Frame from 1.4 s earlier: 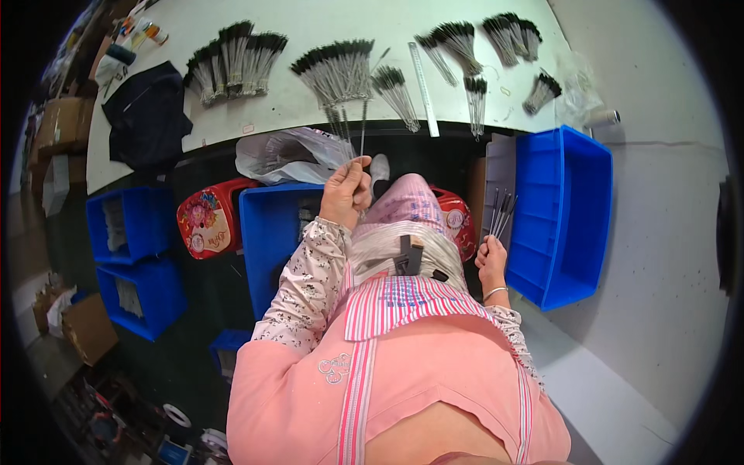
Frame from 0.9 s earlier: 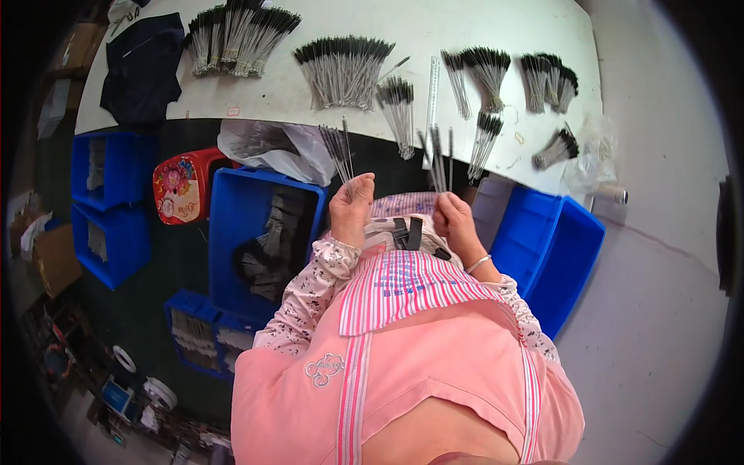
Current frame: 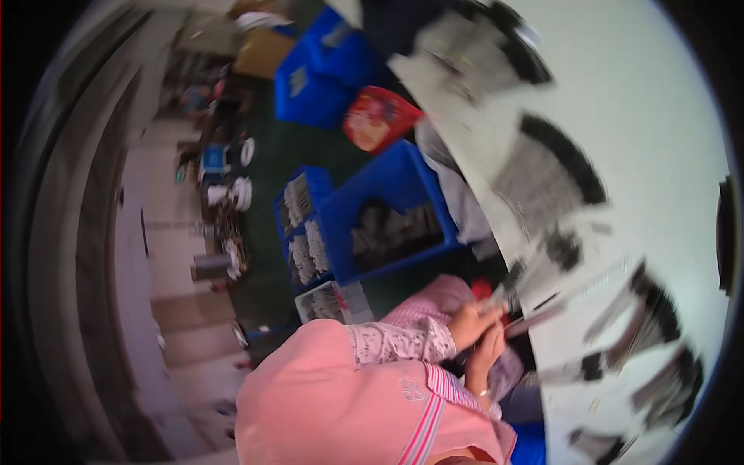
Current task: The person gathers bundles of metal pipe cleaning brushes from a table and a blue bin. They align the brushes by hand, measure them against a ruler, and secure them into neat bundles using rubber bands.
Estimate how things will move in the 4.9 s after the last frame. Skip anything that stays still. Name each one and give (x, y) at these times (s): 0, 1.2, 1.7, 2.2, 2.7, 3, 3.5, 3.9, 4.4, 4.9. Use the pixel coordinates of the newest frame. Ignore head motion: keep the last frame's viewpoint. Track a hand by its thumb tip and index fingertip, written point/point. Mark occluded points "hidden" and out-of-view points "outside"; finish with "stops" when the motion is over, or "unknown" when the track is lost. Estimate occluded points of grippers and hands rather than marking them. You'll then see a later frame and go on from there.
small bunch of black-tipped wire brushes: (502, 295) (505, 263) (535, 278) (514, 334) (519, 360) (529, 360) (528, 350) stops
handful of black-tipped wire brushes: (529, 321) (525, 277) (552, 300) (520, 354) (520, 378) (529, 376) (529, 363) stops
left hand: (498, 313)/(504, 311) (519, 297)/(520, 290) (541, 316)/(545, 310) (506, 365)/(510, 360) (509, 379)/(507, 379) (520, 373)/(519, 376) (527, 363)/(530, 364) (526, 368)/(528, 368) (523, 371)/(528, 369) (521, 372)/(528, 369)
right hand: (495, 327)/(487, 314) (472, 327)/(478, 329) (488, 312)/(491, 314) (509, 308)/(511, 310) (517, 381)/(515, 371) (537, 377)/(532, 370) (545, 361)/(539, 356) (545, 366)/(536, 361) stops

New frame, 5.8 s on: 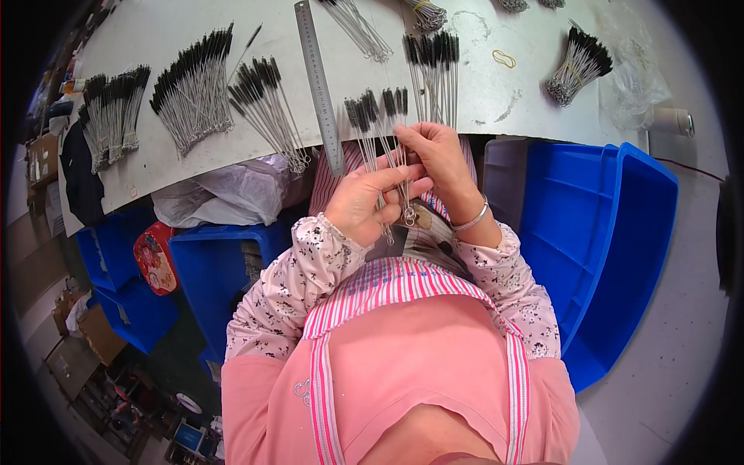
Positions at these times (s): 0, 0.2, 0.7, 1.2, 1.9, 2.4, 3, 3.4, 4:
small bunch of black-tipped wire brushes: (367, 149) (365, 150) (365, 146) (365, 147) (357, 152) (353, 149) (346, 155) (345, 158) (340, 160)
handful of black-tipped wire brushes: (398, 146) (397, 147) (395, 145) (395, 144) (388, 146) (387, 145) (381, 148) stops
left hand: (404, 168)/(408, 155) (401, 166)/(407, 152) (399, 170)/(405, 150) (400, 177)/(401, 155) (393, 174)/(397, 157) (385, 163)/(390, 160) (376, 167)/(384, 162) (370, 165)/(386, 166) (368, 170)/(386, 166)
right hand: (401, 125)/(401, 142) (403, 123)/(401, 140) (405, 124)/(404, 140) (400, 133)/(390, 145) (397, 141)/(391, 155) (391, 132)/(384, 146) (379, 140)/(379, 151) (382, 146)/(379, 153) (376, 148)/(375, 158)

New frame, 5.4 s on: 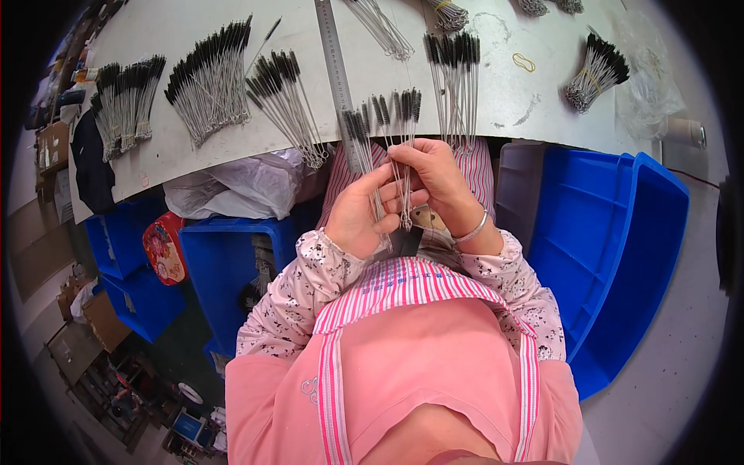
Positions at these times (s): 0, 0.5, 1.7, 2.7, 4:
small bunch of black-tipped wire brushes: (364, 158) (363, 152) (387, 124) (382, 161) (382, 154)
handful of black-tipped wire brushes: (402, 146) (436, 131) (495, 91) stops
left hand: (387, 164)/(404, 165) (382, 163)/(401, 159) (397, 158)/(409, 143) (391, 181)/(414, 177) (391, 183)/(410, 172)
right hand: (395, 148)/(393, 159) (429, 127)/(422, 140) (510, 86)/(513, 88) (393, 151)/(395, 169) (401, 147)/(395, 164)

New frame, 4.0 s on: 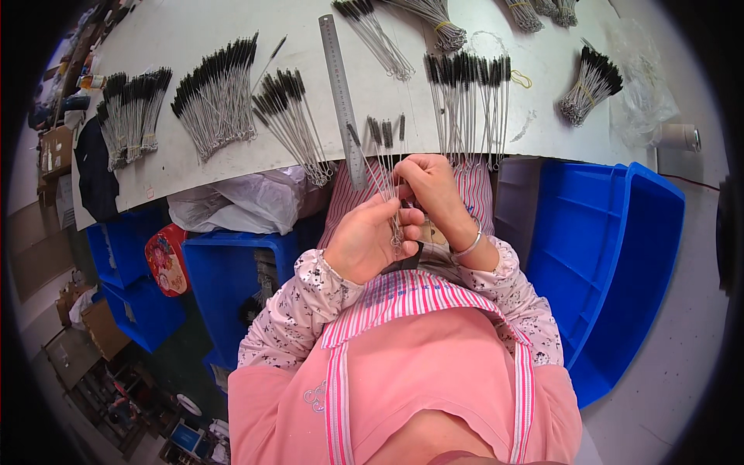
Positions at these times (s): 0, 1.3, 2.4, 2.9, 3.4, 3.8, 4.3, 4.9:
small bunch of black-tipped wire brushes: (385, 172) (351, 170) (322, 193) (326, 192) (314, 203) (316, 202) (316, 201) (308, 195)
steel ruler: (342, 99) (342, 99) (348, 119) (347, 121) (341, 138) stops
single black-tipped wire brush: hidden (368, 160) (407, 187) (411, 186) (403, 187) (395, 191) (389, 189) (389, 187)
left hand: (394, 200)/(412, 189) (369, 206)/(383, 201) (366, 192)/(369, 186) (369, 190)/(371, 191) (359, 202)/(362, 203) (366, 201)/(364, 193) (370, 204)/(367, 194) (363, 204)/(364, 195)
right hand: (402, 165)/(397, 181) (367, 178)/(370, 193) (416, 191)/(416, 190) (422, 191)/(422, 186) (415, 194)/(415, 188) (406, 195)/(405, 188) (401, 193)/(399, 186) (401, 190)/(398, 184)

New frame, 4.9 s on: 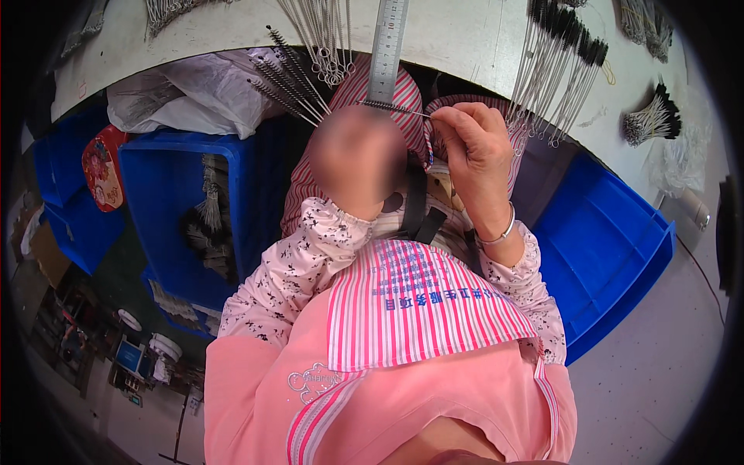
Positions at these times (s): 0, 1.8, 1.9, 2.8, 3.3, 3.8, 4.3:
left hand: (381, 127)/(384, 115) (363, 106)/(374, 131) stops

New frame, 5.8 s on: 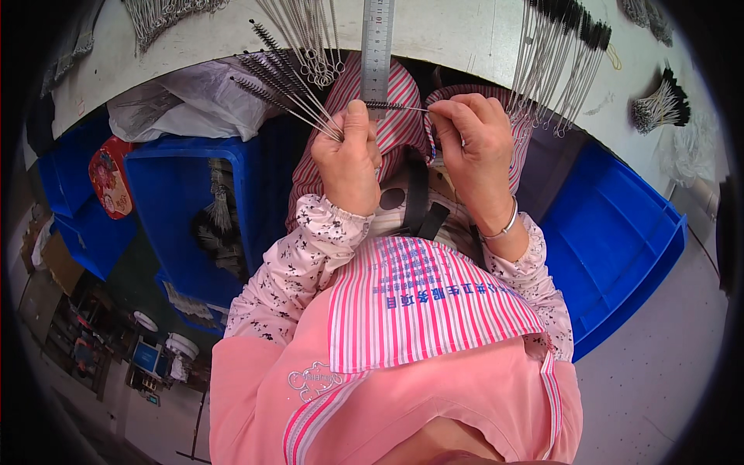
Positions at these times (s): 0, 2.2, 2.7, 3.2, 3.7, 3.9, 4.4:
steel ruler: (378, 23) (378, 23) outside outside outside outside outside
single black-tipped wire brush: (423, 109) (423, 106) (439, 107) (587, 108) (586, 89) (594, 94) hidden
single black-tipped wire brush: hidden hidden hidden hidden (590, 65) (607, 66) (432, 108)
left hand: (355, 101)/(368, 129) (356, 100)/(369, 130) (332, 100)/(358, 122) (335, 102)/(356, 121) (341, 99)/(364, 123) (341, 102)/(362, 123) (373, 114)/(377, 114)
right hand: (436, 117)/(438, 110) (436, 112)/(438, 108) (454, 116)/(464, 108) (587, 103)/(590, 107) (586, 99)/(583, 102) (594, 101)/(593, 105) (491, 138)/(484, 134)

